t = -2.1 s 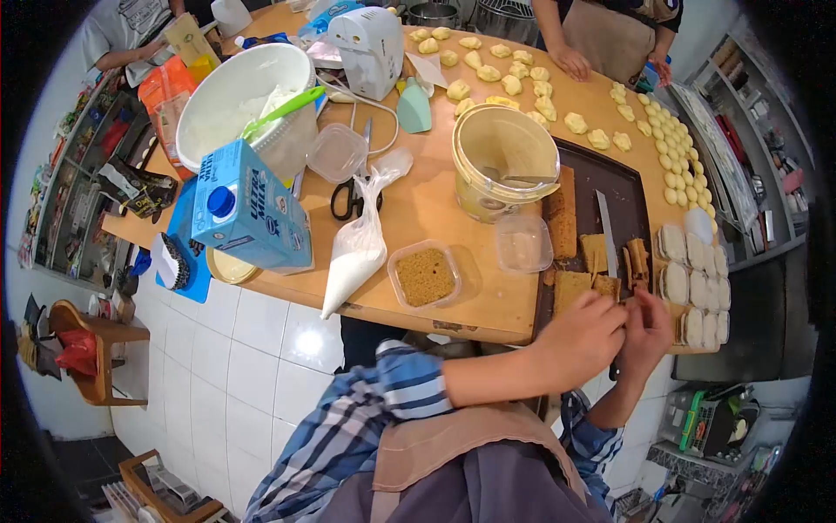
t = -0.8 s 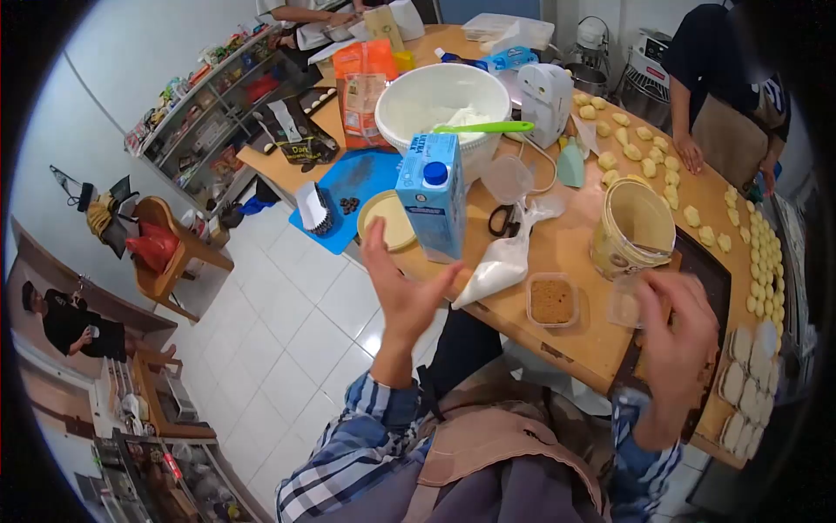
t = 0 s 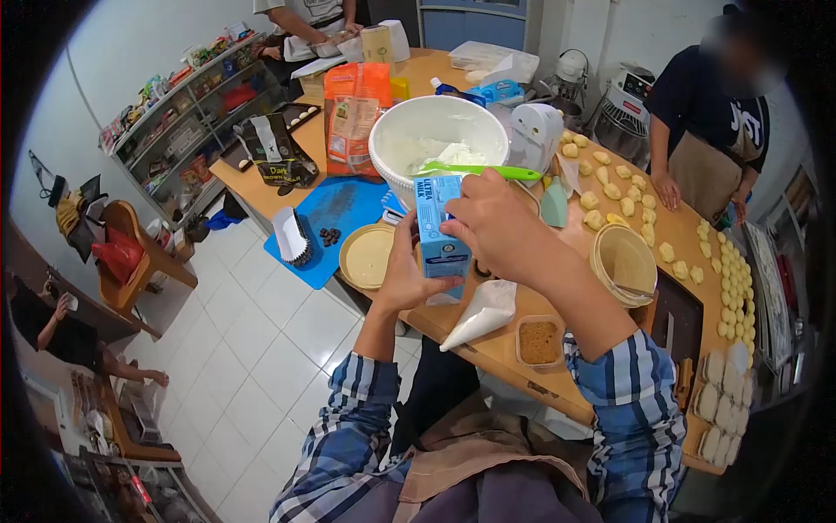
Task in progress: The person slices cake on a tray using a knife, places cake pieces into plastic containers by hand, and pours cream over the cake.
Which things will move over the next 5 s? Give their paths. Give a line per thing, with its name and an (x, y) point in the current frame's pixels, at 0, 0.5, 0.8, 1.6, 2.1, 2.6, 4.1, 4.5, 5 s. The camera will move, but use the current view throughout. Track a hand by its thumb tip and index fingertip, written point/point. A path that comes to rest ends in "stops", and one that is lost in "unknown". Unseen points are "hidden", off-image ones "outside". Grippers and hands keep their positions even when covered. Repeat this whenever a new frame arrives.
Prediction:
blue Ultra Milk carton: (440, 229) (444, 232) (450, 239) (567, 292) (594, 297) (608, 309) stops
blue screw cap: hidden hidden hidden hidden (720, 358) (718, 426) (700, 456) stops
left hand: (459, 284)/(425, 212) (464, 284)/(418, 209) (465, 302)/(423, 211) (540, 351)/(558, 242) (557, 333)/(595, 246) (571, 334)/(615, 262) (574, 323)/(628, 269) stops
right hand: (443, 235)/(456, 224) (452, 224)/(463, 216) (491, 243)/(487, 228) (646, 343)/(644, 337) (714, 373)/(721, 364) (706, 436)/(714, 431) (690, 464)/(697, 459) (688, 469)/(697, 463) (687, 470)/(695, 465)

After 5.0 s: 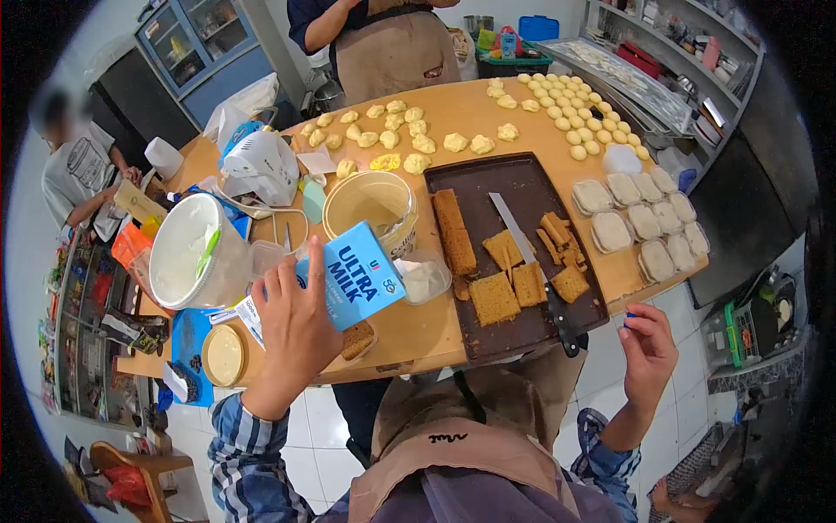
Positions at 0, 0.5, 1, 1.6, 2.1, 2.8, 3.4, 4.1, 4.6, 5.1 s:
blue Ultra Milk carton: (357, 276) (353, 278) (346, 273) (316, 312) (328, 357) (325, 373) (311, 378) (262, 363) (209, 319) (219, 330)
blue screw cap: (631, 315) (629, 315) (626, 314) (466, 348) (358, 375) (340, 392) (324, 406) (252, 377) (185, 297) (193, 310)
left hand: (333, 315)/(311, 240) (322, 314)/(311, 243) (337, 318)/(297, 239) (331, 369)/(248, 284) (345, 414)/(273, 322) (342, 430)/(270, 333) (325, 432)/(255, 344) (291, 418)/(207, 343) (242, 330)/(178, 324) (252, 332)/(191, 333)
right hand: (623, 333)/(627, 322) (620, 332)/(625, 321) (619, 332)/(623, 321) (465, 357)/(466, 334) (389, 408)/(371, 389) (371, 440)/(365, 416) (339, 427)/(320, 378) (351, 422)/(335, 340) (440, 262)/(451, 260) (443, 272)/(451, 271)

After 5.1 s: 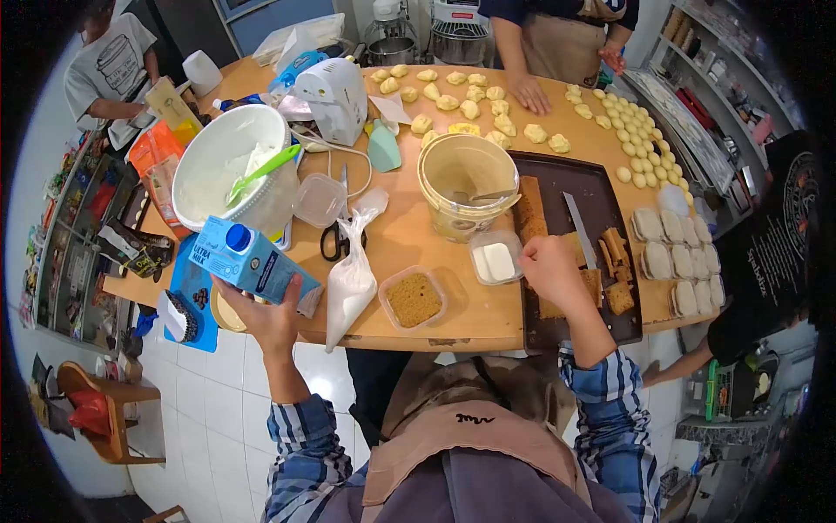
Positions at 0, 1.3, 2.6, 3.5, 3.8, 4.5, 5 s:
small clear plastic container for milk: (496, 258) (508, 272) (520, 290) (521, 294) (522, 294) (526, 297) (531, 286)
clear plastic container with cake: (413, 298) (415, 298) (468, 319) (472, 324) (473, 324) (475, 327) (488, 346)
left hand: (298, 277)/(215, 265) (428, 322)/(374, 260) (478, 345)/(428, 271) (481, 351)/(439, 273) (481, 353)/(440, 274) (481, 355)/(445, 277) (489, 371)/(462, 292)
right hand: (522, 257)/(527, 258) (532, 274)/(534, 273) (547, 294)/(548, 294) (551, 303)/(555, 296) (552, 303)/(556, 296) (556, 305)/(561, 299) (561, 295)/(564, 291)

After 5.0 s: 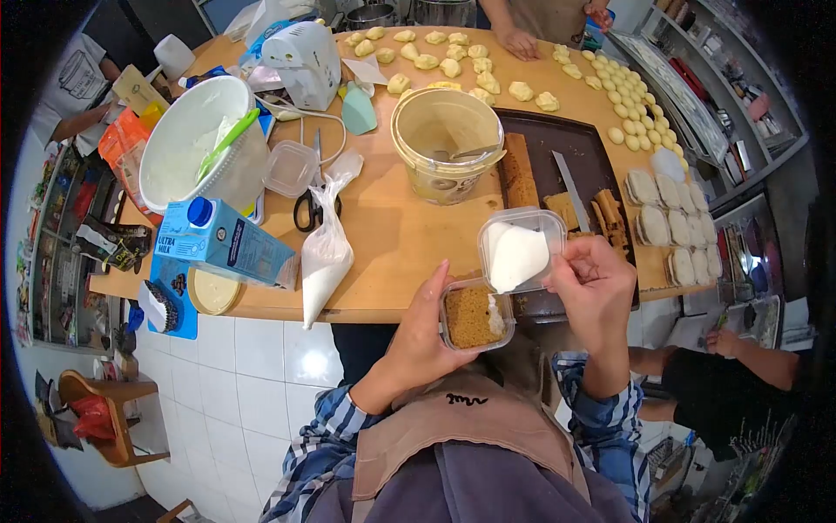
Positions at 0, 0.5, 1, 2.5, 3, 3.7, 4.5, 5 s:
small clear plastic container for milk: (521, 250) (501, 256) (484, 273) (510, 258) (503, 270) (491, 262) (467, 252) (470, 237)
clear plastic container with cake: (475, 316) (484, 323) (478, 320) (473, 317) (467, 313) (469, 319) (404, 332) (399, 317)
left hand: (477, 345)/(444, 258) (488, 351)/(445, 261) (487, 337)/(434, 246) (479, 348)/(434, 259) (473, 342)/(426, 254) (476, 345)/(432, 258) (418, 359)/(351, 290) (412, 346)/(345, 279)
right hand: (554, 260)/(558, 256) (536, 265)/(541, 259) (524, 284)/(528, 273) (543, 270)/(550, 264) (538, 281)/(544, 271) (526, 271)/(531, 263) (495, 254)/(498, 253) (494, 236)/(497, 235)

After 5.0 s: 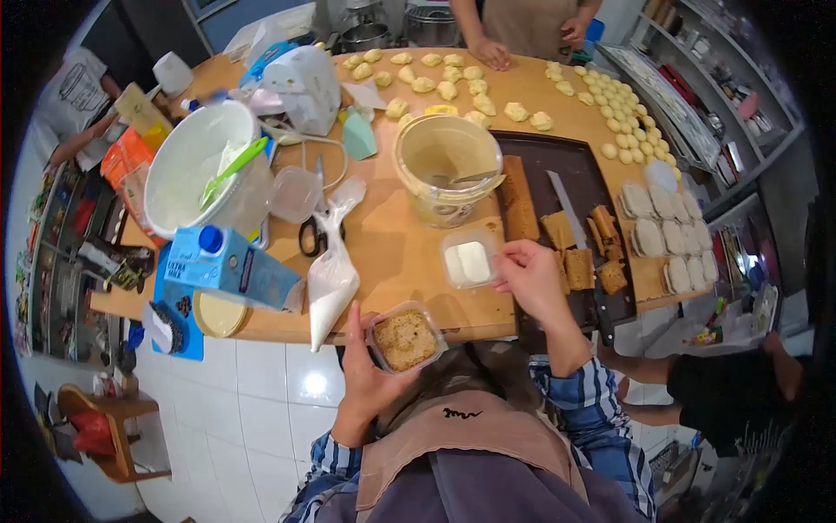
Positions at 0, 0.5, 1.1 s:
clear plastic container with cake: (405, 339) (412, 316) (406, 313)
left hand: (418, 365)/(353, 303) (428, 341)/(365, 280) (422, 336)/(359, 277)
right hand: (494, 258)/(497, 256) (599, 310)/(608, 297) (638, 314)/(644, 308)

